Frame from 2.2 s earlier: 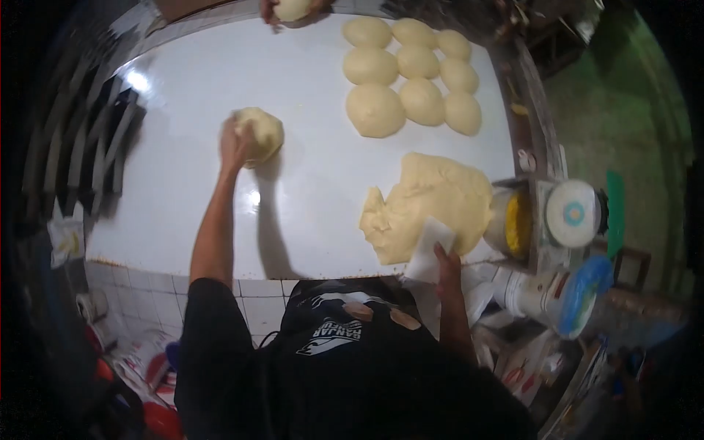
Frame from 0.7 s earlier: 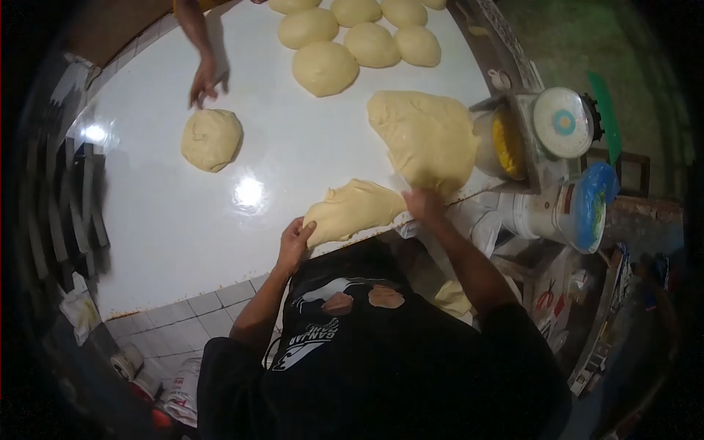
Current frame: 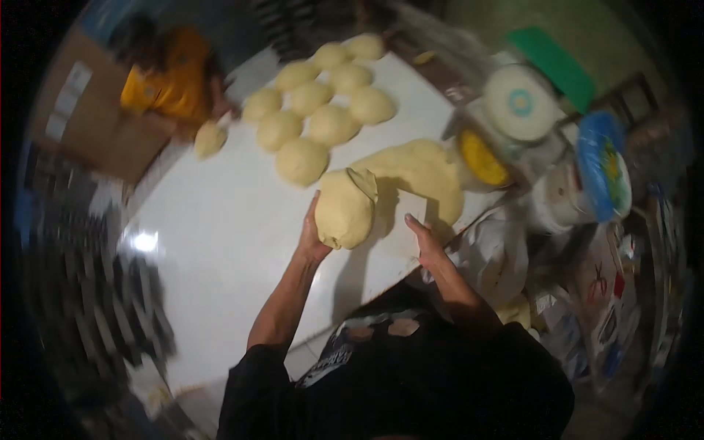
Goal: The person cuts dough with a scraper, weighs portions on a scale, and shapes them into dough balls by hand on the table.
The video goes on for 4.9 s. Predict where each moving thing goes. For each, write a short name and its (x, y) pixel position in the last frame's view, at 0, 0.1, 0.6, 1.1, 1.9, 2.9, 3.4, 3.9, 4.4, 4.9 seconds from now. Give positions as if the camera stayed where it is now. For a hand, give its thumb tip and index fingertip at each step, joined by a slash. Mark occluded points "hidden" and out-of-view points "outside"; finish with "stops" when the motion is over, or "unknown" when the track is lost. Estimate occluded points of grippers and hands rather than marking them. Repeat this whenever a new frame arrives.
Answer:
white plastic dough scraper: (410, 220) (438, 215) (499, 217) (470, 238) (441, 306) (396, 233) (456, 230) (417, 236) (396, 250) (419, 243)
dough portion: (345, 207) (389, 151) (570, 62) (565, 61) stops
left hand: (318, 192)/(341, 186) (360, 123)/(386, 125) (557, 28)/(546, 32) (439, 161)/(434, 136) (388, 280)/(382, 264) (365, 176)/(364, 165) (567, 54)/(560, 32) (340, 285)/(333, 263) (355, 265)/(350, 257) (381, 250)/(389, 252)
right hand: (407, 216)/(400, 218) (447, 207)/(439, 207) (506, 214)/(498, 213) (477, 236)/(471, 238) (443, 305)/(450, 296) (396, 229)/(397, 226) (457, 227)/(461, 219) (420, 242)/(424, 234) (399, 257)/(406, 249) (422, 244)/(425, 239)

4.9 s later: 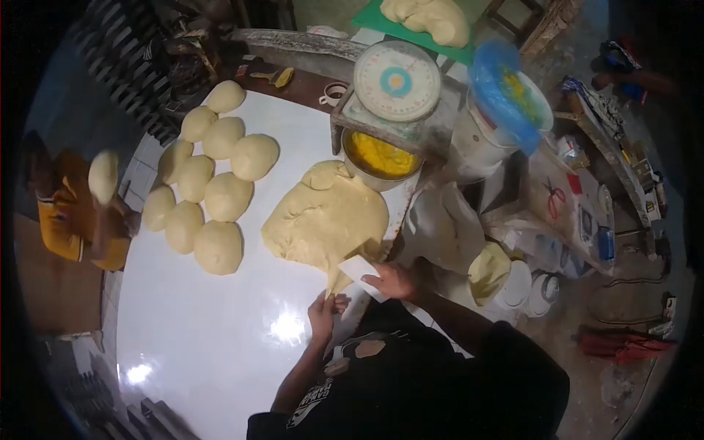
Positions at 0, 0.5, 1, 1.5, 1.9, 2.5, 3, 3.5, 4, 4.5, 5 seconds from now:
white plastic dough scraper: (362, 275) (327, 284) (392, 237) (380, 256) (414, 217) (456, 5) (347, 141) (305, 200) (284, 196) (288, 219) (299, 252)
large dough mass: (328, 220) (328, 220) (328, 220) (328, 220) (328, 220) (328, 220) (328, 220) (316, 230) (335, 219) stops
dough portion: (427, 18) (427, 18) (427, 18) (427, 18) (427, 18) (423, 7) (201, 233) (122, 307) stops
dough portion: hidden hidden hidden hidden hidden hidden hidden hidden (303, 254) (295, 262) (285, 282)
small dough piece: (334, 285) (286, 285) hidden hidden hidden hidden hidden hidden hidden hidden hidden
left hand: (332, 296)/(340, 293) (286, 291)/(282, 282) (456, 37)/(453, 4) (320, 234)/(320, 221) (320, 203)/(324, 186) outside/(387, 9) (176, 249)/(190, 225) (278, 222)/(259, 199) (275, 251)/(275, 247) (281, 257)/(270, 255) (271, 289)/(258, 287)
right hand: (365, 276)/(366, 267) (331, 291)/(330, 280) (395, 236)/(391, 233) (383, 258)/(383, 250) (421, 216)/(415, 211) (441, 6)/(440, 10) (343, 129)/(333, 130) (300, 195)/(306, 187) (276, 194)/(288, 188) (287, 231)/(296, 226) (303, 265)/(310, 259)

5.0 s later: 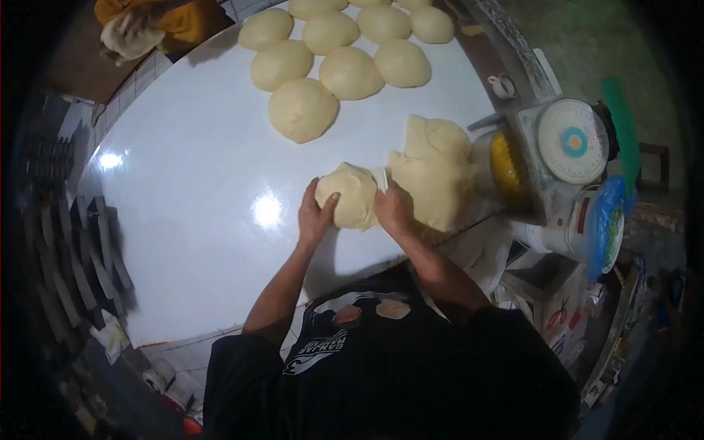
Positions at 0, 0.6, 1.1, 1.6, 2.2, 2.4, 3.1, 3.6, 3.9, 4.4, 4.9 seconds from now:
white plastic dough scraper: (382, 180) (466, 208) (496, 242) (445, 256) (412, 258) (434, 243) (392, 214) (419, 221) (365, 207) (396, 195) (422, 205)
dough portion: (348, 196) (492, 129) (636, 130) stops
small dough piece: hidden hidden hidden hidden hidden hidden (369, 190) (369, 203) (345, 211) (356, 197) (382, 137)
left hand: (336, 194)/(319, 179) (482, 83)/(502, 99) (644, 105)/(627, 80) (332, 212)/(320, 185) (318, 249)/(312, 232) (374, 215)/(369, 196) (361, 188)/(365, 184) (360, 205)/(359, 197) (340, 213)/(340, 206) (339, 196)/(340, 193) (381, 138)/(380, 128)
right hand: (376, 194)/(385, 194) (474, 202)/(463, 193) (503, 244)/(496, 237) (452, 253)/(442, 245) (417, 252)/(417, 242) (435, 238)/(435, 231) (394, 213)/(397, 204) (422, 219)/(421, 211) (368, 204)/(378, 195) (394, 198)/(402, 184) (424, 203)/(423, 193)

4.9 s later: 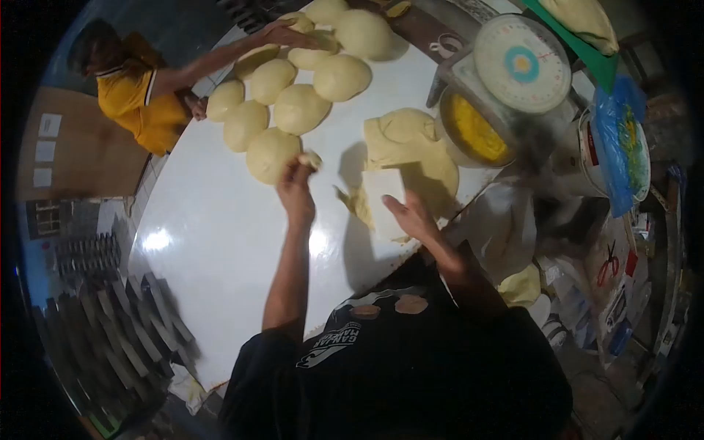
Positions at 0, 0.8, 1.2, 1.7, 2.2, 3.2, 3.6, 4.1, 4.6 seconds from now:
white plastic dough scraper: (386, 202) (359, 213) (364, 219) (442, 232) (393, 230) (630, 46) outside (393, 217) (363, 154)
dough portion: (582, 20) (582, 20) (582, 20) (582, 20) (582, 20) (582, 20) outside (172, 196) (172, 196)
small dough piece: (310, 161) (338, 228) (283, 193) hidden hidden hidden hidden hidden hidden
left hand: (308, 162)/(307, 154) (332, 231)/(333, 227) (284, 200)/(282, 185) (594, 24)/outside (367, 249)/(358, 221) outside outside (261, 214)/(242, 199) (376, 181)/(366, 176)
right hand: (385, 200)/(387, 191) (353, 215)/(360, 208) (365, 220)/(377, 206) (445, 235)/(449, 227) (396, 234)/(404, 211) (625, 35)/(625, 38) outside (393, 206)/(389, 197) (373, 163)/(374, 157)

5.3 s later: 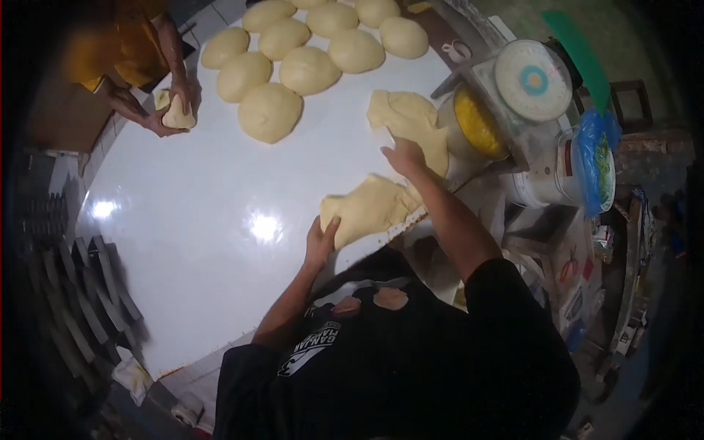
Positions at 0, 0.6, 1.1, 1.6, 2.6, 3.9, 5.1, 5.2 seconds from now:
white plastic dough scraper: (387, 139) (410, 181) (368, 201) (471, 203) (409, 236) (600, 44) (524, 109) (617, 78)
dough portion: (366, 210) (357, 212) (331, 201) (633, 59) (626, 50) stops
left hand: (337, 218)/(332, 211) (350, 214)/(344, 194) (310, 181)/(318, 169) (604, 11)/(610, 28) (309, 264)/(298, 240) (522, 60)/(525, 53) (419, 123)/(421, 101) (532, 56)/(537, 34)
right hand: (386, 152)/(393, 150) (401, 181)/(405, 176) (365, 191)/(360, 192) (476, 201)/(471, 196) (408, 232)/(409, 214) (612, 54)/(612, 52) (525, 117)/(536, 100) (620, 72)/(620, 67)

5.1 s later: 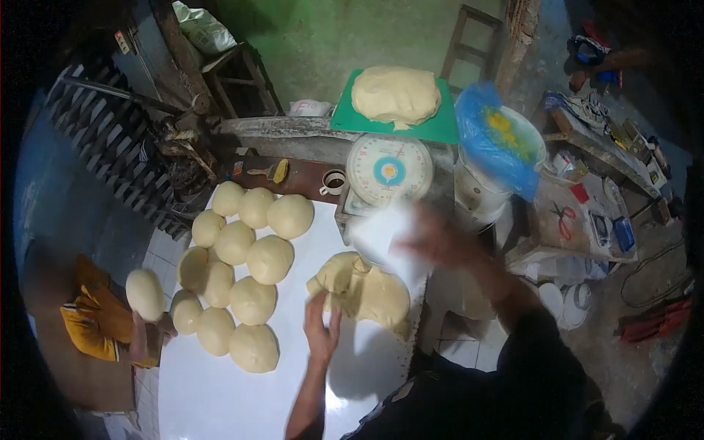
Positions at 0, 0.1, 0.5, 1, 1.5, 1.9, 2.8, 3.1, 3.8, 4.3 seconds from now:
white plastic dough scraper: (388, 240) (422, 114) (371, 102) (452, 79) (478, 65) (424, 76) (377, 334) (414, 323) (366, 353) (342, 333)
large dough mass: (363, 291) (363, 291) (363, 291) (363, 291) (363, 291) (363, 291) (363, 291) (359, 291) (327, 428) (327, 428)
dough portion: (396, 96) (396, 96) (396, 96) (396, 96) (396, 96) (391, 86) (255, 422) stops
left hand: (339, 311)/(326, 296) (345, 212)/(331, 188) (357, 117)/(352, 109) (354, 323)/(341, 305) (323, 264)/(293, 211) (320, 92)/(346, 100) (299, 335)/(280, 320) (349, 273)/(333, 256) (336, 396)/(311, 386) (343, 386)/(337, 380)
right hand: (393, 250)/(393, 215) (416, 110)/(416, 92) (361, 96)/(363, 80) (448, 62)/(448, 55) (473, 51)/(473, 52) (413, 72)/(409, 73) (374, 330)/(372, 326) (410, 316)/(412, 315) (361, 351)/(363, 341) (341, 343)/(343, 334)

